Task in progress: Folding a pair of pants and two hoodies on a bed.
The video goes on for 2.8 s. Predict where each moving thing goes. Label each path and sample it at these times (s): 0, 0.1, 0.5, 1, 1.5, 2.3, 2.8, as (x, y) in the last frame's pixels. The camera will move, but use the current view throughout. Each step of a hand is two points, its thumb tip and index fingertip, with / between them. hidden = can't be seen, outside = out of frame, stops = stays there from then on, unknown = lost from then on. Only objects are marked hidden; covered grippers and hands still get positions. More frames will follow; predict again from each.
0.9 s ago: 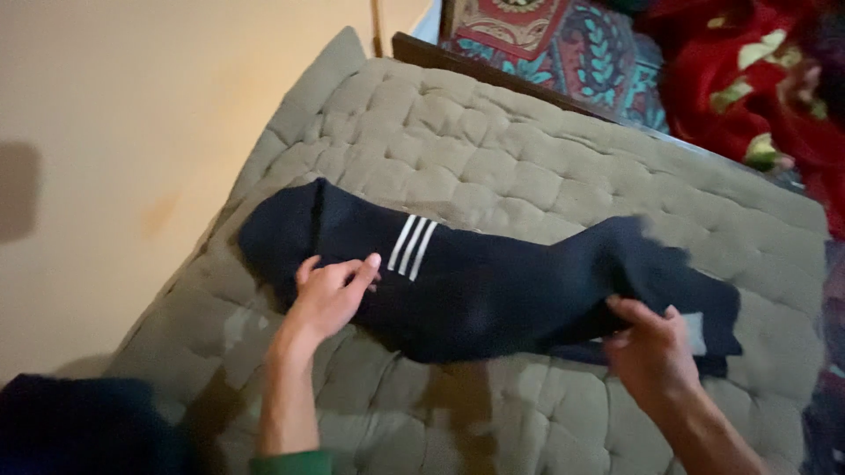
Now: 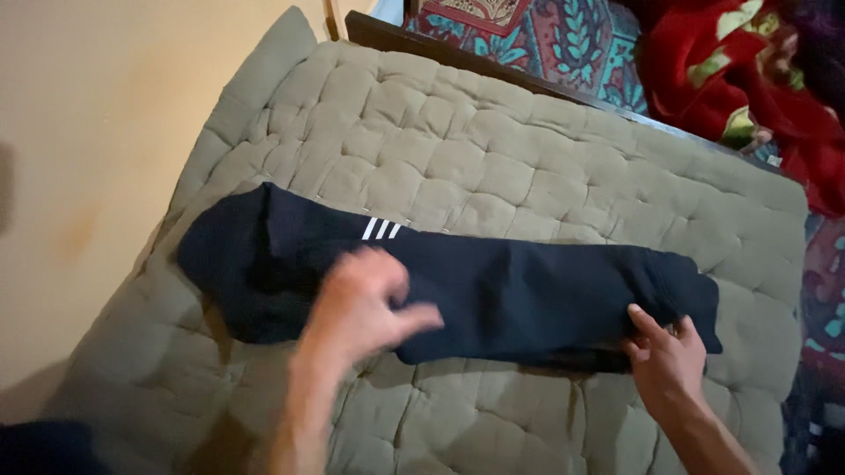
left hand: (431, 311)/(391, 301) (441, 363)/(418, 338) (369, 282)/(364, 271) (339, 242)/(343, 217) (468, 292)/(461, 251) (397, 249)/(383, 222) (493, 302)/(495, 261)
right hand: (625, 337)/(643, 321) (626, 325)/(653, 325) (645, 325)/(661, 342) (689, 319)/(716, 316) (483, 292)/(490, 259) (478, 304)/(487, 256) (549, 300)/(568, 260)

